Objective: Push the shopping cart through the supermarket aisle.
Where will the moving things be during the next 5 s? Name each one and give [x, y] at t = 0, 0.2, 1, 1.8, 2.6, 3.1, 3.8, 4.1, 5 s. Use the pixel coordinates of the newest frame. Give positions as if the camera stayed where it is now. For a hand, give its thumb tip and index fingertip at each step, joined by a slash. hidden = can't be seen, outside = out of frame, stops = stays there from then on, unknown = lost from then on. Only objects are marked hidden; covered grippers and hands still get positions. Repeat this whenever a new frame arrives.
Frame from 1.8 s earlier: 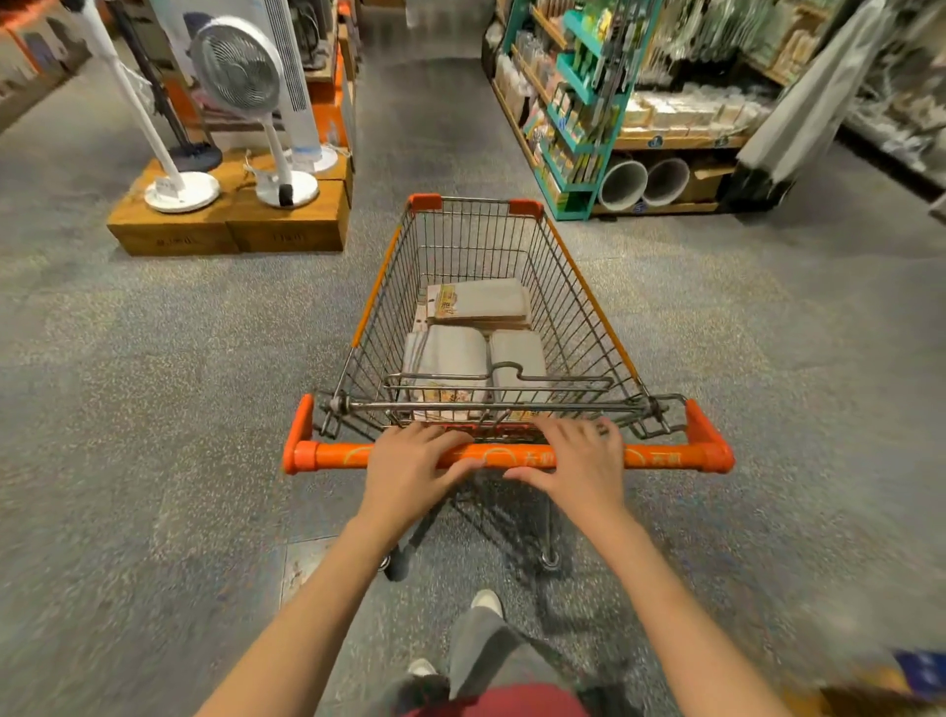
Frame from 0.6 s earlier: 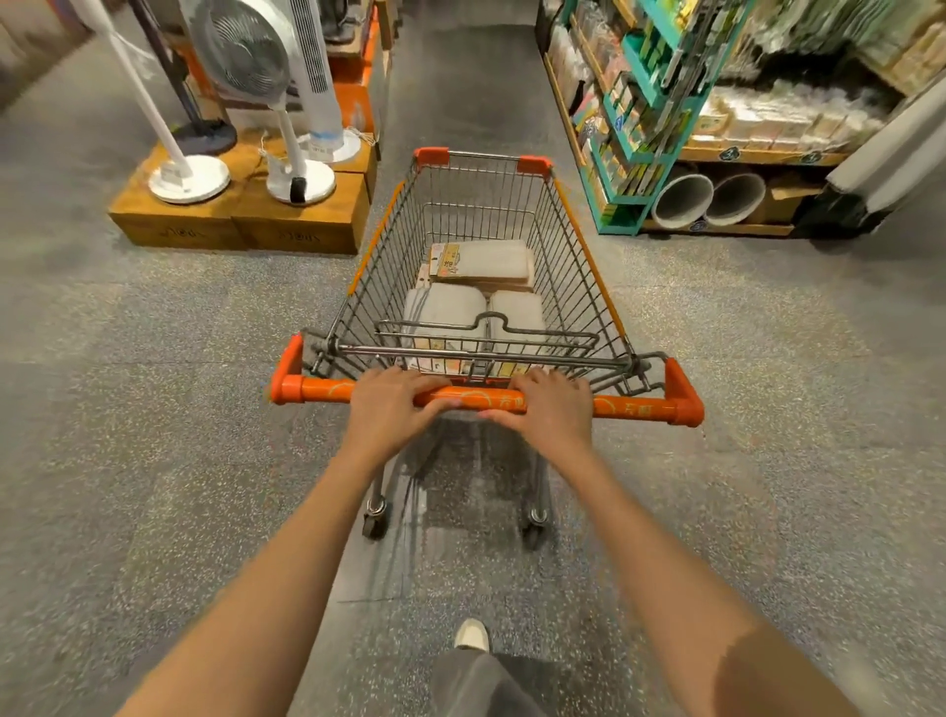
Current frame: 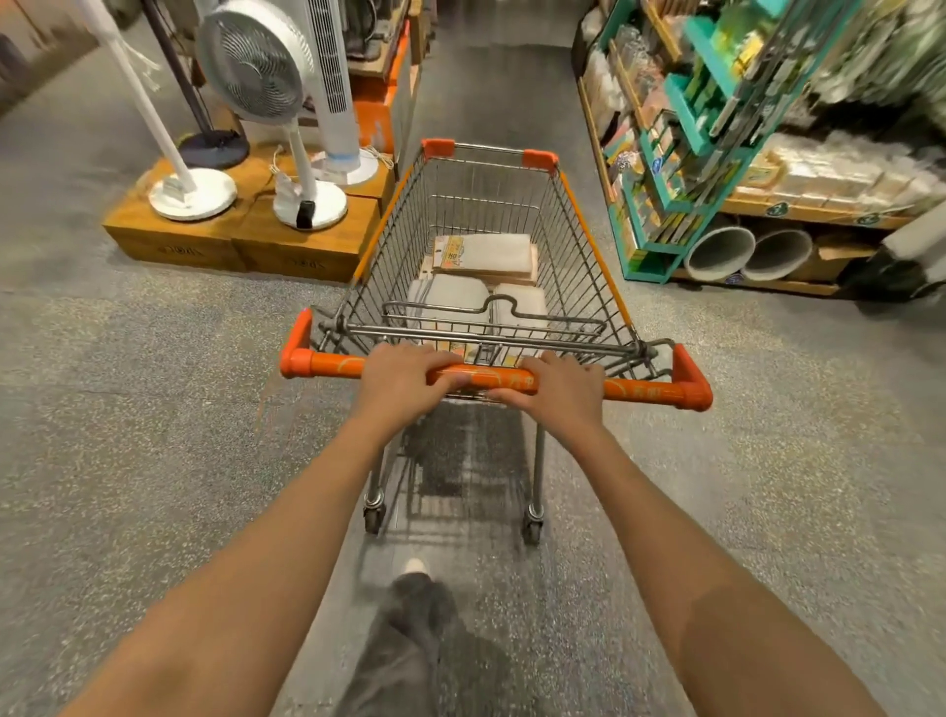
orange-trimmed wire shopping cart: [488, 278] [488, 244] [492, 152] [487, 91] [485, 43] [485, 26] [479, 10] stops
left hand: [466, 371]/[459, 355] [467, 303]/[459, 297] [484, 135]/[471, 147] [483, 50]/[475, 59] outside/[472, 6] outside outside outside outside
right hand: [486, 390]/[517, 368] [484, 317]/[513, 305] [490, 155]/[509, 157] [489, 67]/[504, 75] [483, 8]/[495, 18] outside outside outside outside

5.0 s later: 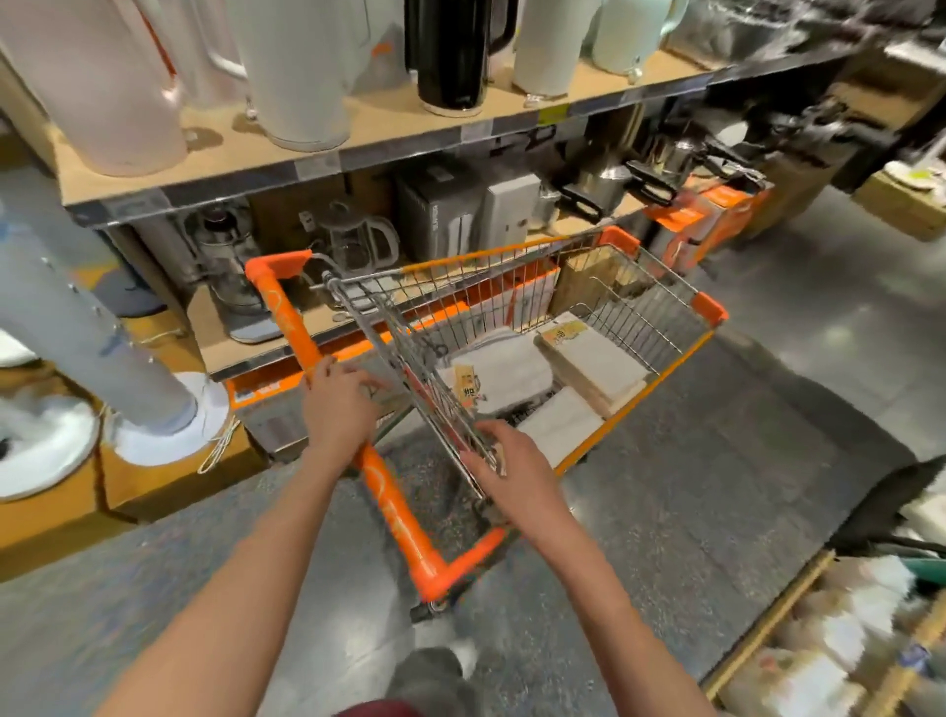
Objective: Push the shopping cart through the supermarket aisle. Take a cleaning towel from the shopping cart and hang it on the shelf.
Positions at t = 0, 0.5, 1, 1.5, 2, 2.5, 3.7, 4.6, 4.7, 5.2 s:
white cleaning towel pack with yellow label: [594, 359] [594, 359] [594, 359] [594, 359] [600, 361] [597, 375] [597, 369] [610, 319] [616, 307] [645, 271]
left hand: [367, 396]/[382, 384] [509, 308]/[484, 265] [565, 298]/[541, 265] [600, 313]/[570, 298] [583, 331]/[552, 324] [582, 341]/[558, 337] [591, 339]/[586, 324] [609, 288]/[600, 273] [614, 277]/[602, 262] [655, 234]/[627, 227]
right hand: [461, 450]/[473, 420] [563, 377]/[565, 349] [615, 308]/[614, 292] [621, 309]/[614, 295] [587, 324]/[585, 305] [579, 337]/[579, 321] [582, 331]/[584, 319] [600, 279]/[600, 258] [603, 265]/[601, 240] [631, 216]/[607, 189]

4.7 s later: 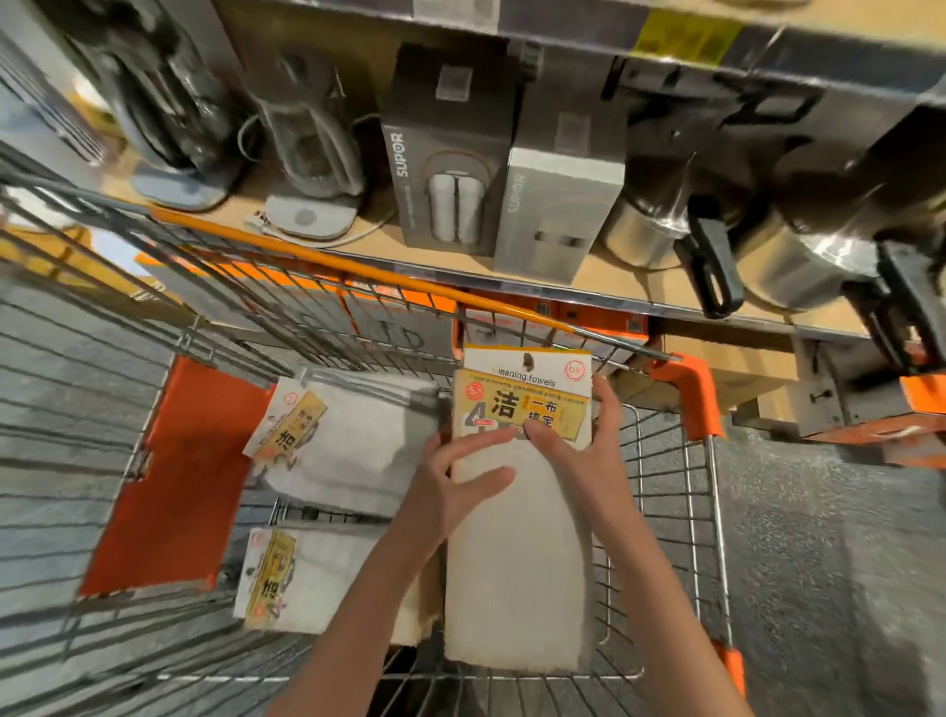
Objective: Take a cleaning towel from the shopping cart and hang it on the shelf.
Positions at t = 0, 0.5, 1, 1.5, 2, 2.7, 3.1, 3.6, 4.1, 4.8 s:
white cleaning towel pack with yellow label: [520, 506] outside hidden hidden hidden hidden hidden hidden hidden hidden
left hand: [514, 468]/[511, 425] [395, 554]/[375, 455] outside unknown
right hand: [528, 427]/[586, 375] [386, 443]/[473, 304] outside unknown

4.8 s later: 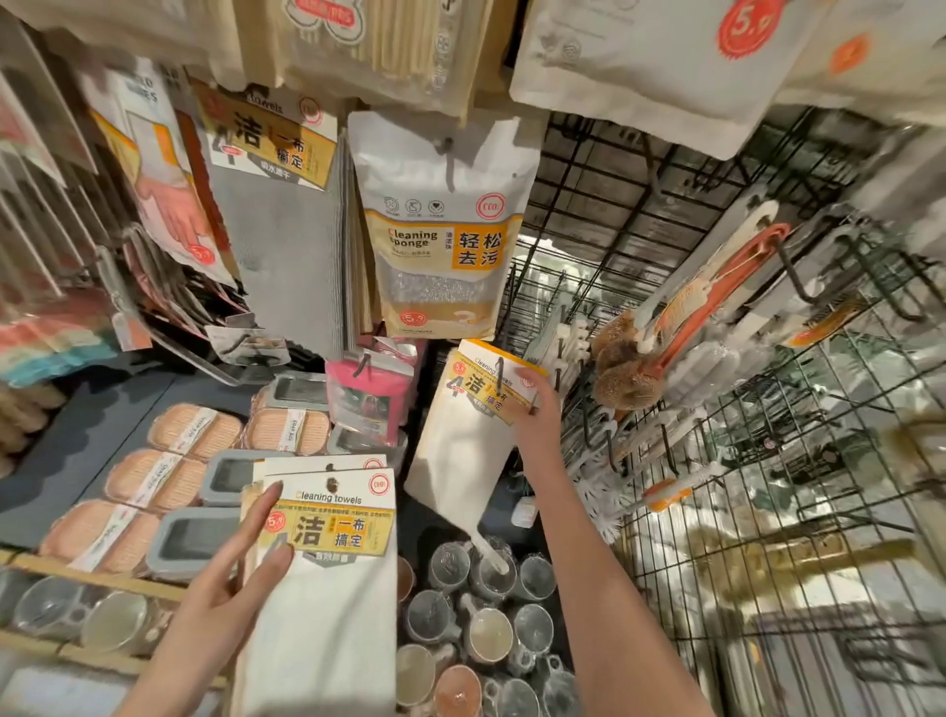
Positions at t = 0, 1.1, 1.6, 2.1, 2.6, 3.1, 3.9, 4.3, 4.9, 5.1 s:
white cleaning towel pack with yellow label: [322, 599] [370, 698] [446, 578] [464, 527] [462, 447] [454, 436] [476, 422] stops
white cleaning towel pack with yellow label: hidden [285, 653] [317, 604] [305, 595] [318, 588] [340, 596] [382, 602] [462, 547] [474, 495] [471, 480]
white cleaning towel pack with yellow label: hidden hidden hidden hidden hidden hidden [292, 604] [332, 606] [325, 604] [326, 594]
left hand: [293, 546]/[281, 481] [339, 549]/[310, 480] [307, 554]/[277, 478] [287, 549]/[256, 470] [293, 535]/[238, 452] [322, 537]/[262, 457] [310, 535]/[272, 478] [305, 540]/[265, 479] [284, 543]/[248, 484] [287, 534]/[250, 477]
right hand: [506, 404]/[510, 374] [421, 522]/[443, 482] [496, 460]/[513, 426] [510, 438]/[524, 412] [506, 419]/[513, 386] [442, 448]/[458, 414] [423, 516]/[445, 477] [498, 465]/[520, 428] [508, 448]/[516, 421] [511, 441]/[516, 411]

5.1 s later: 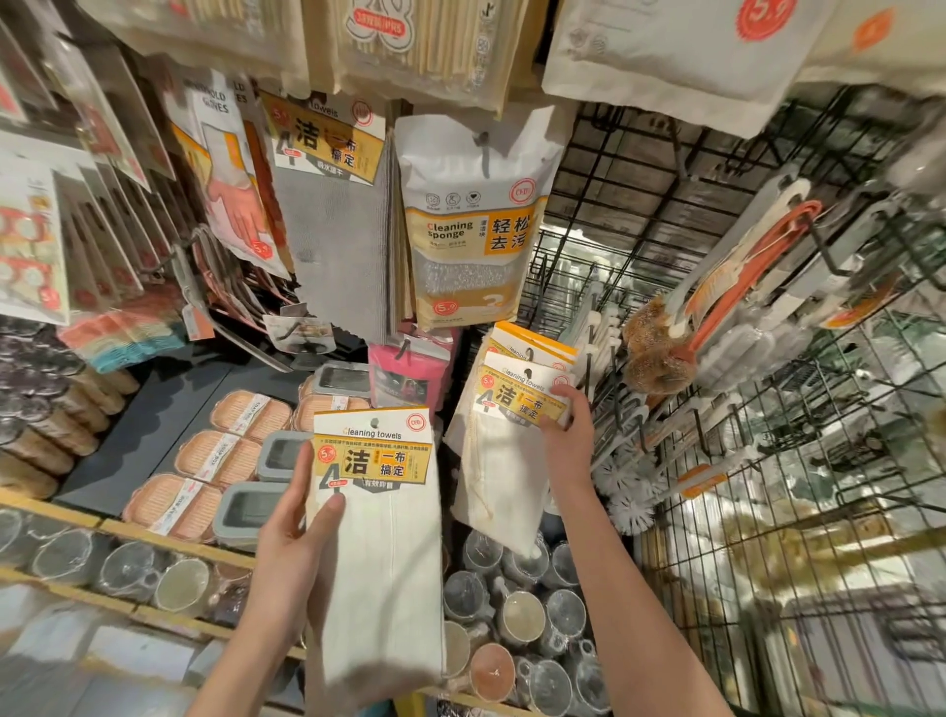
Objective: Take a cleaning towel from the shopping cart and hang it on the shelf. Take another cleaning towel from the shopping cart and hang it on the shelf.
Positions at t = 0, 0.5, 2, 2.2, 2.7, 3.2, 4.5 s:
white cleaning towel pack with yellow label: [506, 455] [502, 415] [516, 355] [516, 355] hidden hidden hidden
white cleaning towel pack with yellow label: [375, 550] [372, 544] [495, 496] [507, 483] [509, 439] [496, 388] hidden
left hand: [340, 496]/[308, 443] [335, 495]/[308, 438] [351, 491]/[357, 465] [350, 497]/[358, 477] [330, 491]/[338, 475] [295, 507]/[307, 488] unknown
right hand: [543, 421]/[548, 392] [532, 402]/[538, 369] [534, 433]/[539, 393] [548, 425]/[553, 387] [542, 411]/[550, 370] [517, 400]/[538, 369] outside

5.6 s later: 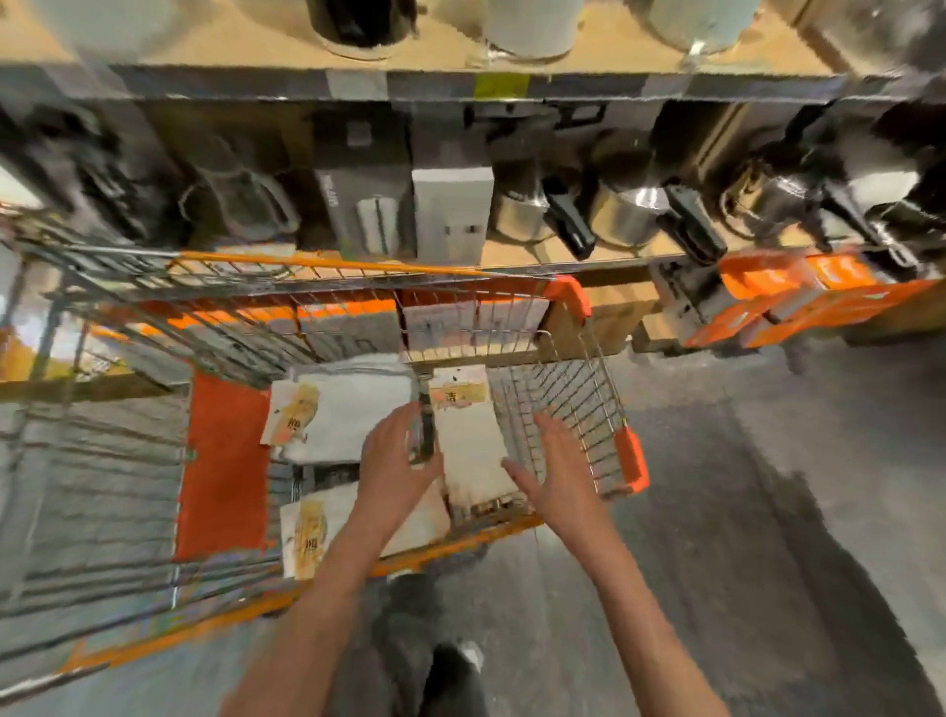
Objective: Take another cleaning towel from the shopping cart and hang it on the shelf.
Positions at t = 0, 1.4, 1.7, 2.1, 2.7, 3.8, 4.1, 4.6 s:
bunch of white cleaning towel packs: [473, 441] [469, 446] [467, 434] [463, 415] [385, 518] [393, 531] stops
left hand: [441, 452]/[415, 403] [436, 416]/[420, 388] [423, 420]/[404, 394] [368, 399]/[330, 368] [303, 494]/[286, 452] [314, 535]/[277, 500] [311, 538]/[277, 501] [315, 543]/[280, 500]
right hand: [503, 460]/[532, 413] [463, 409]/[482, 393] [465, 395]/[475, 376] [432, 389]/[427, 356] [338, 505]/[317, 479] [330, 526]/[318, 489] [331, 533]/[322, 494] [326, 535]/[320, 483]

